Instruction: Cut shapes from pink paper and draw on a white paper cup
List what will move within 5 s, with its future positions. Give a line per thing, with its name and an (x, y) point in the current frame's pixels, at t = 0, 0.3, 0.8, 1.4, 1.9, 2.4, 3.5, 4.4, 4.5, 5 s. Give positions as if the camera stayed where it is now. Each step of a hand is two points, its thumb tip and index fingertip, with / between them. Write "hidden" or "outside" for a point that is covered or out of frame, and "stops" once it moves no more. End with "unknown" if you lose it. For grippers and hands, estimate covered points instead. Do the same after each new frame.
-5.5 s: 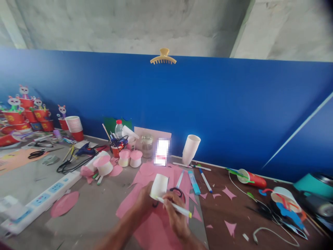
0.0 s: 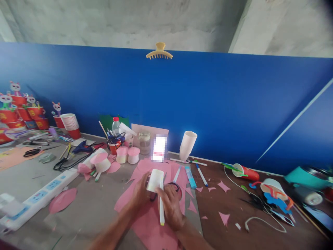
white marker with yellow end: (161, 203) (168, 200) (175, 197) (172, 199) (171, 199) (171, 199) (173, 198) stops
right hand: (163, 196)/(154, 187) (164, 195)/(160, 186) (174, 190)/(162, 187) (169, 189)/(159, 194) (168, 190)/(158, 195) (166, 189)/(158, 197) (169, 188)/(161, 195) (167, 187)/(161, 196) (167, 188)/(160, 196) (168, 187)/(161, 193)

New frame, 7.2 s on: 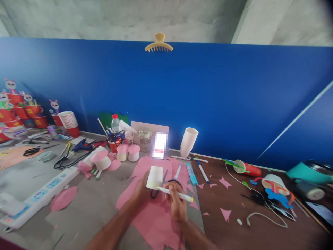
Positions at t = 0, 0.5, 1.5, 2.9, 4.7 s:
white marker with yellow end: (175, 194) (175, 194) (176, 194) (159, 208) (168, 194)
left hand: (155, 182)/(156, 181) (155, 182)/(156, 181) (157, 181)/(157, 179) (149, 185)/(155, 183) unknown
right hand: (170, 183)/(164, 191) (171, 183)/(164, 191) (169, 183)/(167, 178) (158, 200)/(153, 189) (162, 186)/(159, 191)

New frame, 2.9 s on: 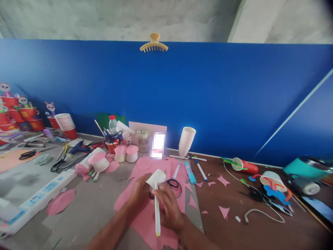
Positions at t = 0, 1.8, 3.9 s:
white marker with yellow end: (157, 208) (166, 194) (168, 193)
right hand: (157, 200)/(151, 189) (160, 186)/(157, 191) (162, 186)/(159, 188)

